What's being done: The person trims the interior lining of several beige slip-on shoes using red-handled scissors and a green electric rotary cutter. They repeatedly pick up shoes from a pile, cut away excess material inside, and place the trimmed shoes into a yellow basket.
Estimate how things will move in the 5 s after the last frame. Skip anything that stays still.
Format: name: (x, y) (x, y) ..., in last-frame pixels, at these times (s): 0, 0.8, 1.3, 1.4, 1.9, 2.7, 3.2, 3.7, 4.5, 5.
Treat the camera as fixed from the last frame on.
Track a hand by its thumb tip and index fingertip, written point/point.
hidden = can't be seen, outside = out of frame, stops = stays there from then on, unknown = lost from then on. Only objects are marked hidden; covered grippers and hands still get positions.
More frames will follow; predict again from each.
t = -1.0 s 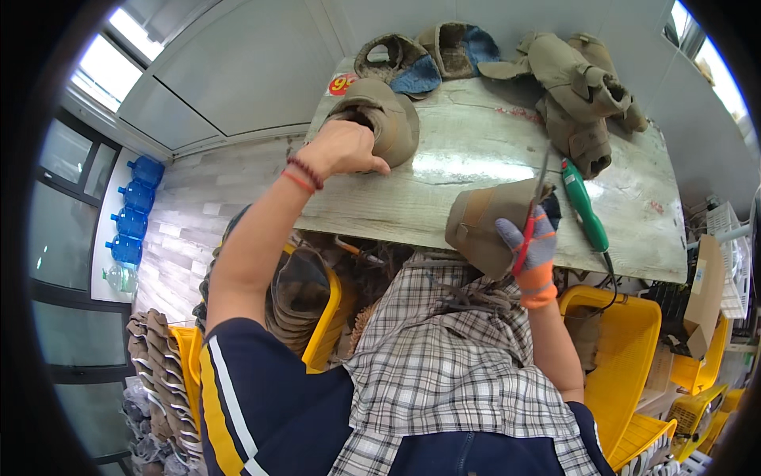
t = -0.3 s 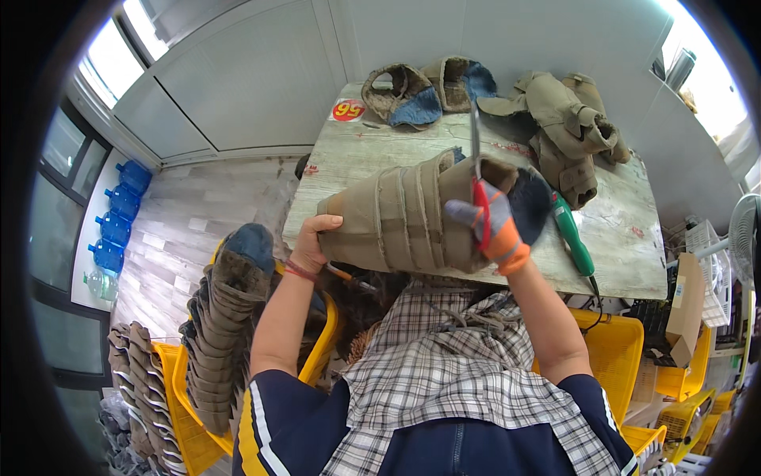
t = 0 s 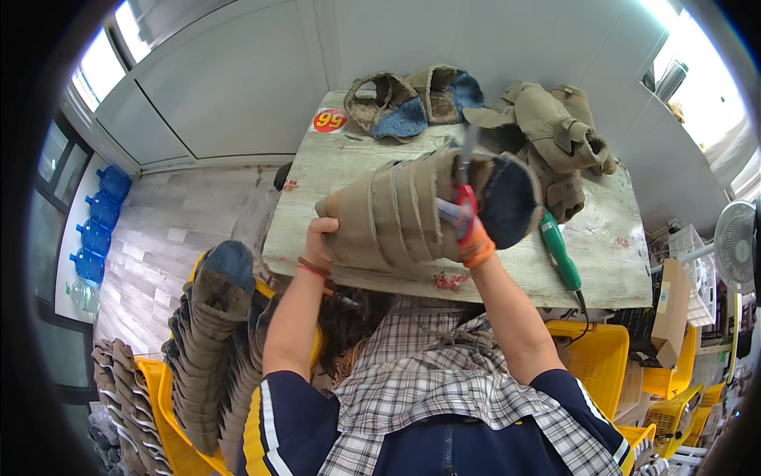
red-handled scissors: (465, 188) (504, 185) (460, 158) (454, 165) (426, 151) (588, 296) (514, 297) (454, 290) (482, 304) (478, 300)
nested stack of beige shoe uppers: (386, 217) (372, 191) (364, 193) (364, 192) (360, 175) stops
beige shoe upper with blue toe lining: (485, 200) (483, 206) (445, 183) (446, 183) (451, 172) (467, 215) stops
beige fur-lined shoe upper: (556, 127) (556, 127) (556, 127) (556, 127) (556, 127) (578, 133) (441, 267) (417, 305) (424, 312) (437, 311)
left hand: (336, 222)/(353, 204) (320, 200)/(329, 189) (318, 190)/(328, 184) (318, 188)/(325, 183) (306, 179)/(309, 173) (563, 132)/(560, 130) (377, 276)/(392, 270) (362, 315)/(371, 304) (365, 318)/(375, 313) (380, 318)/(397, 306)
right hand: (446, 204)/(431, 189) (472, 206)/(472, 194) (443, 174)/(439, 162) (435, 181)/(435, 166) (399, 158)/(403, 156) (579, 301)/(568, 292) (527, 314)/(534, 294) (466, 301)/(468, 287) (493, 318)/(499, 301) (492, 314)/(494, 295)

